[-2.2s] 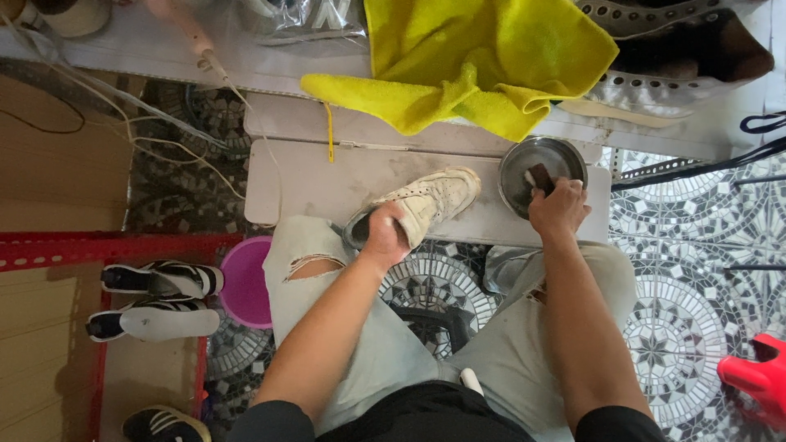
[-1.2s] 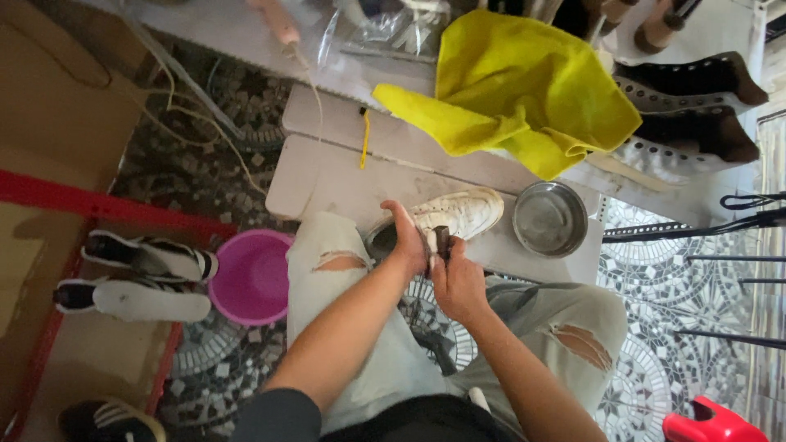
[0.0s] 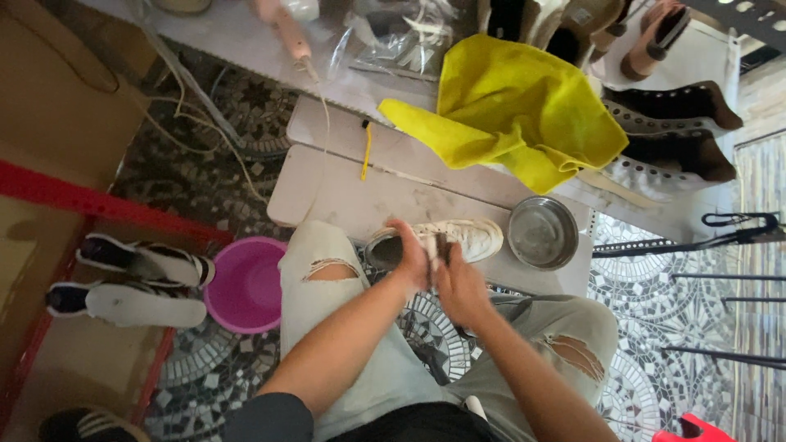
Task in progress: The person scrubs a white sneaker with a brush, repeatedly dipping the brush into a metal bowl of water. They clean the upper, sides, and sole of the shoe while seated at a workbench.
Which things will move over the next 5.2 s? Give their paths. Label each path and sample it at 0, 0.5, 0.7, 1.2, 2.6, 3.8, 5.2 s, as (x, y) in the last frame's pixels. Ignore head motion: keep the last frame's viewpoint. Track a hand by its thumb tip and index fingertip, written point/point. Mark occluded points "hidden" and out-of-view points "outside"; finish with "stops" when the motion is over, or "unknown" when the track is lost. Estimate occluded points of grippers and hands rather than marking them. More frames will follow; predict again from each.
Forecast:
dark wooden scrub brush: (438, 250) (443, 249) (460, 234) (450, 241) (448, 242) (466, 242) (540, 245)
left hand: (401, 215)/(453, 221) (381, 198)/(439, 203) (385, 205)/(437, 208) (397, 213)/(458, 212) (394, 211)/(448, 218) (398, 209)/(453, 217) (445, 213)/(419, 235)
right hand: (440, 263)/(446, 256) (442, 259)/(445, 256) (458, 246)/(466, 239) (446, 250)/(454, 243) (448, 251)/(451, 250) (457, 251)/(476, 246) (546, 249)/(541, 251)

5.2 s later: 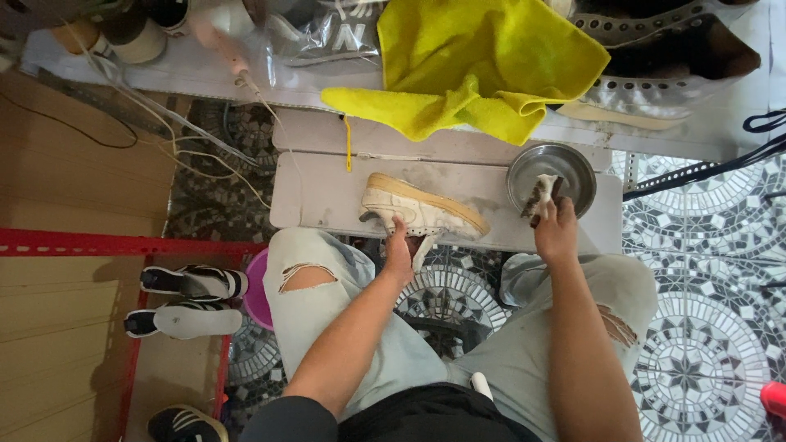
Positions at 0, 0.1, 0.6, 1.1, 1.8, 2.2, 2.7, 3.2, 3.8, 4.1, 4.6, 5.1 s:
white sneaker with tan sole: (421, 211) (422, 210) (427, 215) (429, 221) (433, 226) (434, 226) (434, 225) (435, 224) (434, 218) (432, 224) (438, 216) (440, 217)
dark wooden scrub brush: (544, 198) (555, 195) (578, 182) (550, 184) (477, 203) (465, 210) (479, 210) (468, 212) (435, 221) (444, 218) (421, 227) (414, 238)
left hand: (405, 189)/(402, 215) (401, 209)/(412, 211) (412, 213)/(422, 210) (422, 232)/(426, 227) (413, 216)/(434, 219) (413, 223)/(432, 243) (412, 223)/(428, 241) (412, 222)/(436, 240) (413, 223)/(434, 241) (409, 220)/(431, 240) (397, 239)/(420, 231) (399, 244)/(417, 245)
right hand: (550, 201)/(547, 204) (560, 200)/(556, 203) (569, 186)/(581, 192) (547, 193)/(565, 188) (470, 211)/(487, 194) (458, 215)/(467, 215) (470, 217)/(483, 210) (456, 219)/(470, 209) (430, 236)/(439, 216) (438, 230)/(451, 217) (416, 243)/(423, 218) (413, 252)/(416, 232)

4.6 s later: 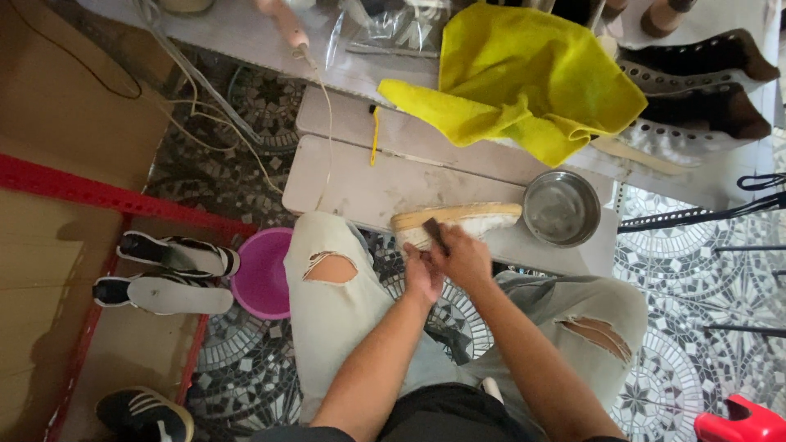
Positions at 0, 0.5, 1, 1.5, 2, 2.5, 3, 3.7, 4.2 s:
dark wooden scrub brush: (436, 235) (430, 243) (451, 232) (465, 226) (487, 223) (488, 218) (483, 217) (523, 230) (531, 218)
left hand: (408, 242)/(432, 238) (410, 247)/(430, 251) (410, 246)/(430, 247) (411, 241)/(434, 234) (461, 226)/(445, 235) (440, 230)/(452, 238) (429, 245)/(442, 239) (442, 243)/(433, 241) (442, 228)/(421, 226)
right hand: (431, 249)/(438, 226) (428, 257)/(432, 238) (442, 243)/(451, 225) (456, 231)/(466, 233) (477, 227)/(485, 230) (479, 224)/(493, 216) (475, 222)/(487, 217) (532, 229)/(527, 229) (527, 223)/(536, 218)

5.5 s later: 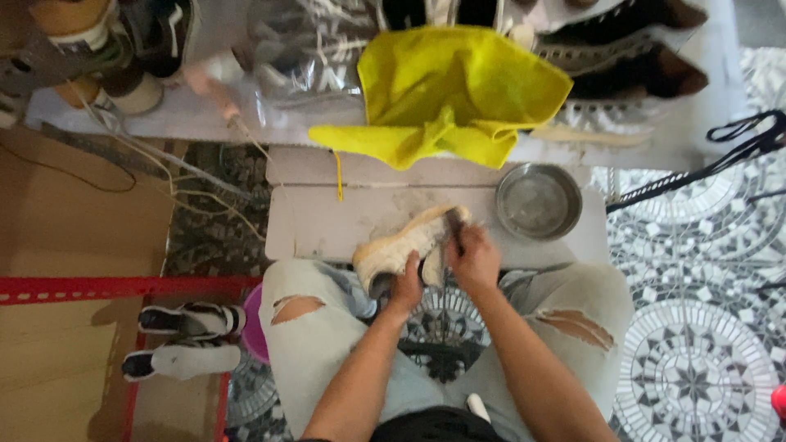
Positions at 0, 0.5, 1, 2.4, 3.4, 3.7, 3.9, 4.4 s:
dark wooden scrub brush: (454, 228) (455, 228) (453, 227) (456, 212) (435, 224) (415, 248) (440, 232) (450, 231)
left hand: (411, 238)/(406, 241) (406, 247)/(398, 234) (403, 232)/(411, 233) (414, 247)/(412, 244) (424, 249)/(410, 242) (422, 252)/(418, 248) (420, 258)/(420, 253) (417, 249)/(412, 244)
right hand: (451, 238)/(457, 231) (450, 241)/(459, 236) (443, 234)/(452, 239) (450, 222)/(463, 220) (431, 234)/(441, 231) (411, 261)/(422, 254) (435, 245)/(448, 243) (444, 240)/(452, 232)

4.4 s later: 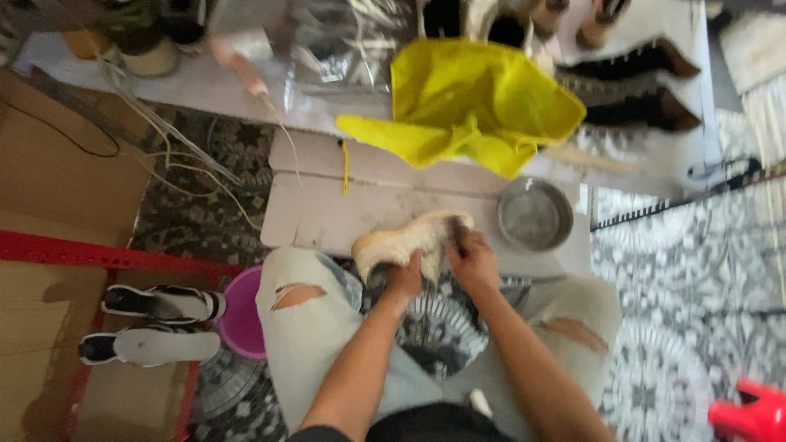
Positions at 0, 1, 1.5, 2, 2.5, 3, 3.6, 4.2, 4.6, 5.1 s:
white sneaker with tan sole: (411, 244) (409, 242) (409, 243) (408, 248) (410, 250) (412, 256) (415, 255) (431, 249) (442, 249) (447, 250)
dark wooden scrub brush: (457, 235) (455, 238) (464, 237) (447, 228) (437, 229) (431, 239) (443, 243) (529, 228) (517, 233) (512, 234)
left hand: (422, 248)/(414, 244) (419, 241)/(410, 238) (419, 242)/(407, 245) (417, 248)/(406, 242) (419, 252)/(411, 243) (434, 259)/(422, 245) (440, 259)/(420, 257) (410, 237)/(409, 234) (413, 230)/(428, 235) (404, 237)/(425, 241)
right hand: (451, 242)/(458, 235) (449, 243)/(457, 249) (454, 241)/(461, 246) (440, 237)/(450, 238) (435, 239)/(444, 241) (426, 248)/(437, 246) (443, 254)/(450, 256) (545, 221)/(531, 231) (529, 228)/(517, 245) (521, 228)/(513, 244)

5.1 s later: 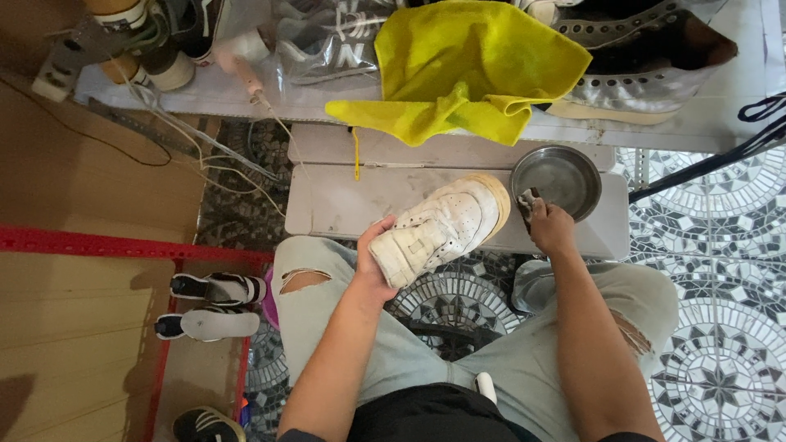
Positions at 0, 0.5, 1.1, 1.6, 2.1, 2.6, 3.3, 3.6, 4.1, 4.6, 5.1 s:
white sneaker with tan sole: (440, 228) (444, 228) (433, 226) (430, 225) (426, 205) (427, 207) (418, 218) (416, 221) stops
dark wooden scrub brush: (529, 207) (538, 202) (551, 193) (556, 190) (566, 184) (556, 186) (554, 182) (498, 200) (437, 206) (435, 194) (437, 190)
left hand: (393, 218)/(419, 221) (413, 219)/(429, 219) (435, 258)/(422, 232) (417, 233)/(406, 222) (403, 212)/(402, 180) (405, 244)/(412, 182) (392, 255)/(384, 205) (397, 243)/(388, 206) (406, 248)/(383, 218) (412, 257)/(382, 215) (415, 261)/(386, 218)
right hand: (539, 200)/(533, 218) (550, 194)/(544, 208) (568, 186)/(561, 199) (564, 185)/(563, 195) (562, 191)/(573, 195) (552, 198)/(569, 196) (548, 192)/(570, 192) (496, 210)/(504, 203) (432, 220)/(445, 205) (428, 205)/(443, 205) (433, 202)/(449, 189)

